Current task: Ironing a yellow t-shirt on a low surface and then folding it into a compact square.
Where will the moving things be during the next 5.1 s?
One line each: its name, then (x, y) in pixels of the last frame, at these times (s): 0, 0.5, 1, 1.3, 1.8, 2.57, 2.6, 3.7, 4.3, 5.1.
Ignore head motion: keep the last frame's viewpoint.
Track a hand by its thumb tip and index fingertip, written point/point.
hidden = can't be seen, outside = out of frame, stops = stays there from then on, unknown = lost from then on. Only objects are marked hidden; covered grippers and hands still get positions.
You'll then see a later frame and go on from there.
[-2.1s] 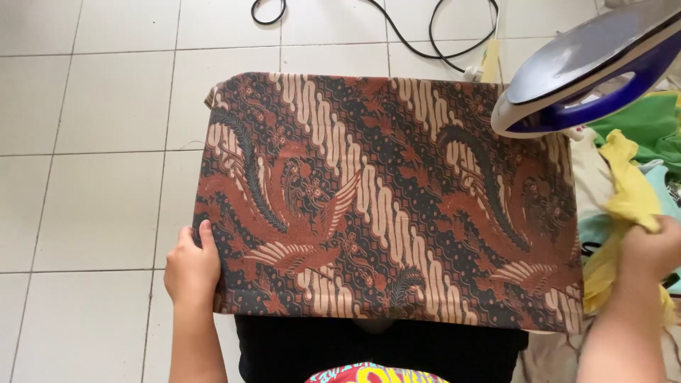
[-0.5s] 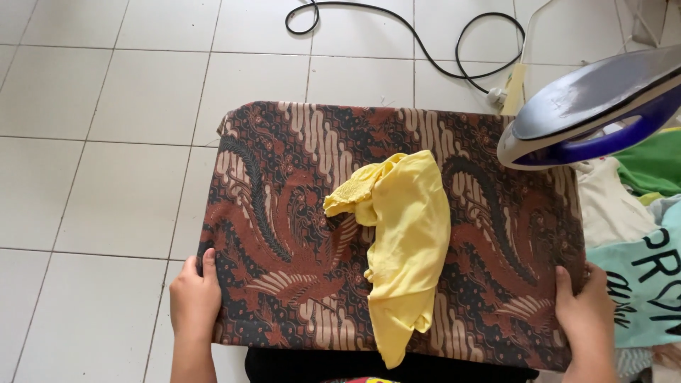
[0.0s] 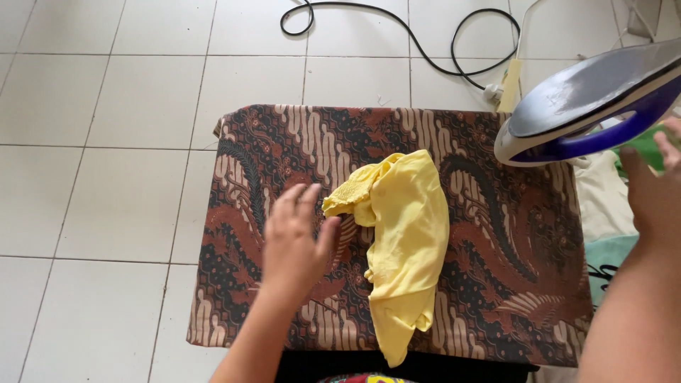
yellow t-shirt: (404, 239) (409, 238) (382, 246) (373, 241) (419, 200) (391, 223) (391, 222) (410, 289) (354, 217) (379, 245)
purple and white iron: (591, 110) (594, 135) (591, 156) stops
left hand: (332, 217)/(310, 187) (389, 204)/(384, 205) (325, 186)/(334, 183) (311, 202)/(321, 193) (257, 186)/(210, 157) (353, 263)/(348, 261) (353, 261)/(348, 260) (172, 263)/(190, 259) (272, 228)/(251, 215) (281, 269)/(269, 233)
right hand: (631, 156)/(660, 127) (628, 155)/(645, 145) (611, 211)/(658, 195) (412, 275)/(423, 246) (562, 194)/(567, 194) (444, 268)/(445, 235) (447, 267)/(447, 231) (589, 234)/(556, 225) (435, 257)/(441, 262) (501, 270)/(513, 256)

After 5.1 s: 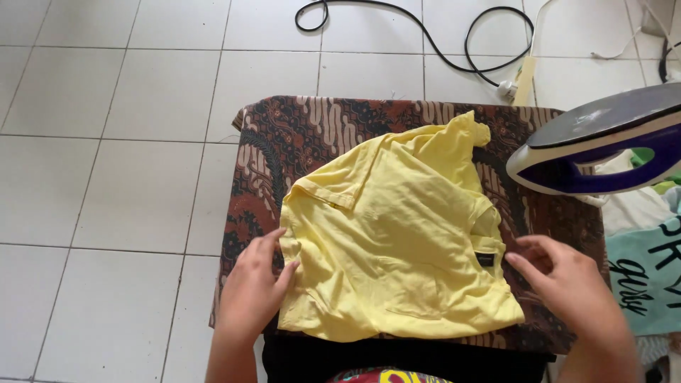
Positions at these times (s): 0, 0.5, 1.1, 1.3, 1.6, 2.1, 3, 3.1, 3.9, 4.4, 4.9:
yellow t-shirt: (388, 239) (392, 244) (386, 263) (396, 213) (377, 216) (381, 265) (400, 280) (413, 267) (399, 263) (410, 273) (413, 268)
left hand: (294, 264)/(281, 229) (306, 241)/(303, 223) (270, 236)/(269, 238) (240, 224)/(230, 210) (263, 258)/(256, 219) (288, 270)/(269, 228) (388, 236)/(389, 217) (399, 203)/(392, 164) (352, 249)/(344, 233) (381, 234)/(381, 208) (379, 227)/(375, 189)
right hand: (511, 261)/(521, 247) (450, 214)/(457, 195) (498, 222)/(499, 217) (519, 197)/(554, 158) (468, 234)/(492, 201) (488, 295)/(486, 283) (473, 214)/(468, 213) (487, 179)/(479, 162) (469, 249)/(471, 244) (439, 220)/(435, 201) (490, 188)/(492, 168)

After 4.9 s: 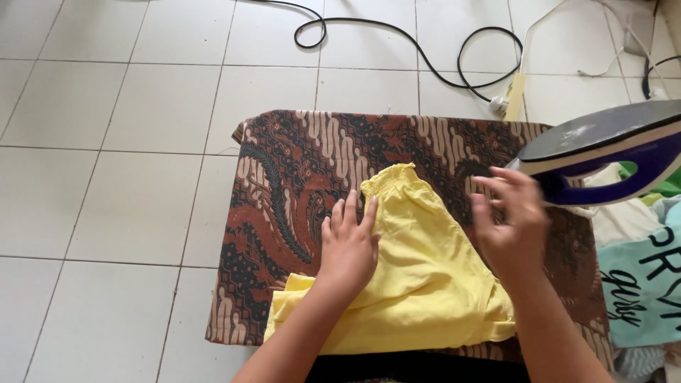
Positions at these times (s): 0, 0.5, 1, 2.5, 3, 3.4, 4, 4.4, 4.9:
yellow t-shirt: (410, 277) (405, 275) (407, 278) (403, 287) (401, 285) stops
purple and white iron: (598, 154) (603, 151) (490, 229) (444, 226) (448, 223) (452, 224) (461, 220) (449, 222) (449, 218)
left hand: (376, 235)/(374, 197) (363, 249)/(361, 223) (362, 247)/(357, 223) (345, 250)/(344, 222) stops
right hand: (486, 198)/(488, 179) (646, 179)/(626, 169) (490, 219)/(506, 201) (426, 224)/(452, 218) (429, 213)/(455, 211) (429, 211)/(458, 209) (441, 200)/(470, 207) (429, 212)/(457, 211) (424, 205)/(453, 205)

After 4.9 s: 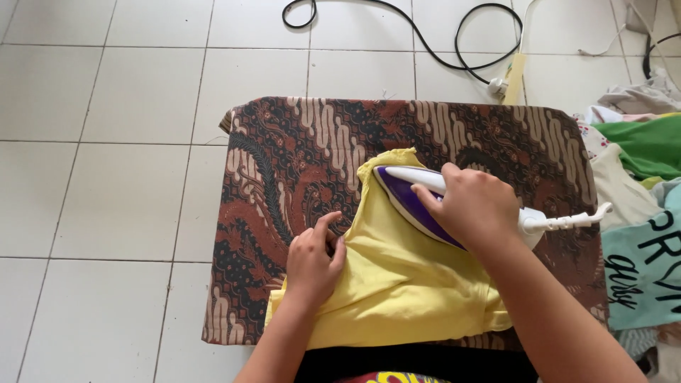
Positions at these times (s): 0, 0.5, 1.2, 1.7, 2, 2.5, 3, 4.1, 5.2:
purple and white iron: (447, 206) (448, 204) (444, 211) (445, 214) (452, 210) (447, 209) (450, 208) (586, 125) (596, 150)
left hand: (339, 243)/(339, 215) (339, 243)/(339, 216) (339, 244)/(339, 217) (338, 244)/(338, 217) (336, 244)/(338, 218) (337, 244)/(338, 218) (337, 244)/(338, 219) (339, 244)/(336, 222) (292, 232)/(276, 216)
right hand: (422, 194)/(451, 193) (424, 192)/(451, 192) (420, 214)/(439, 203) (419, 221)/(439, 210) (425, 194)/(455, 196) (423, 196)/(450, 197) (426, 193)/(454, 194) (629, 115)/(621, 138) (571, 233)/(605, 222)

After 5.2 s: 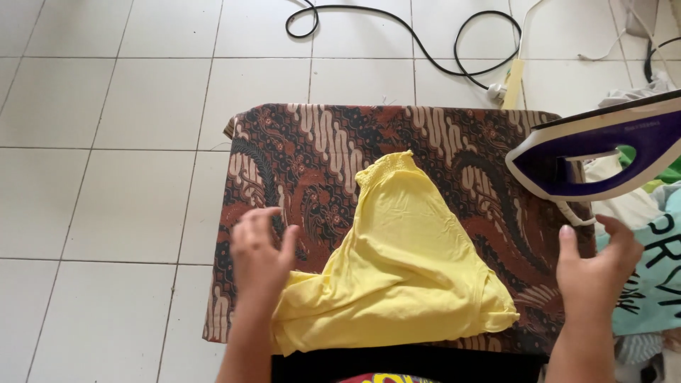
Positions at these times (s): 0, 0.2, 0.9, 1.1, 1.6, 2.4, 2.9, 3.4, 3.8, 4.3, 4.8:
yellow t-shirt: (402, 271) (402, 271) (402, 271) (402, 271) (407, 280) (432, 275) (394, 223) (394, 227) (407, 256) (403, 259) (398, 255)
left hand: (294, 231)/(279, 215) (236, 243)/(212, 237) (238, 253)/(215, 247) (287, 243)/(273, 235) (411, 251)/(404, 247) (318, 286)/(317, 263) (309, 201)/(283, 174) (319, 251)/(307, 248) (304, 297)/(294, 273) (312, 195)/(307, 176) (299, 187)/(295, 174)
right hand: (574, 231)/(608, 219) (573, 248)/(608, 245) (567, 252)/(594, 250) (558, 249)/(574, 236) (438, 228)/(417, 187) (552, 229)/(561, 209) (480, 212)/(493, 182) (465, 266)/(487, 254) (502, 314)/(514, 288) (457, 156)/(471, 145) (473, 146)/(485, 128)

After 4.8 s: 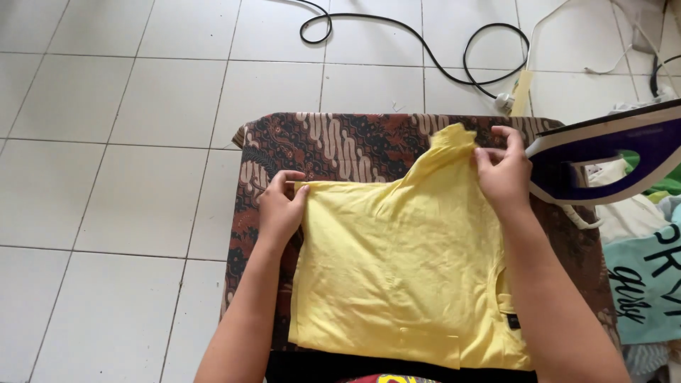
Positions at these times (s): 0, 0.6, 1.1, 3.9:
purple and white iron: (603, 154) (603, 154) (583, 138) (450, 225)
left hand: (307, 190)/(303, 177) (300, 239)/(281, 223) (302, 241)/(296, 226) unknown
right hand: (481, 155)/(493, 137) (621, 188)/(652, 176) (619, 148)/(614, 161) (432, 217)/(455, 216)

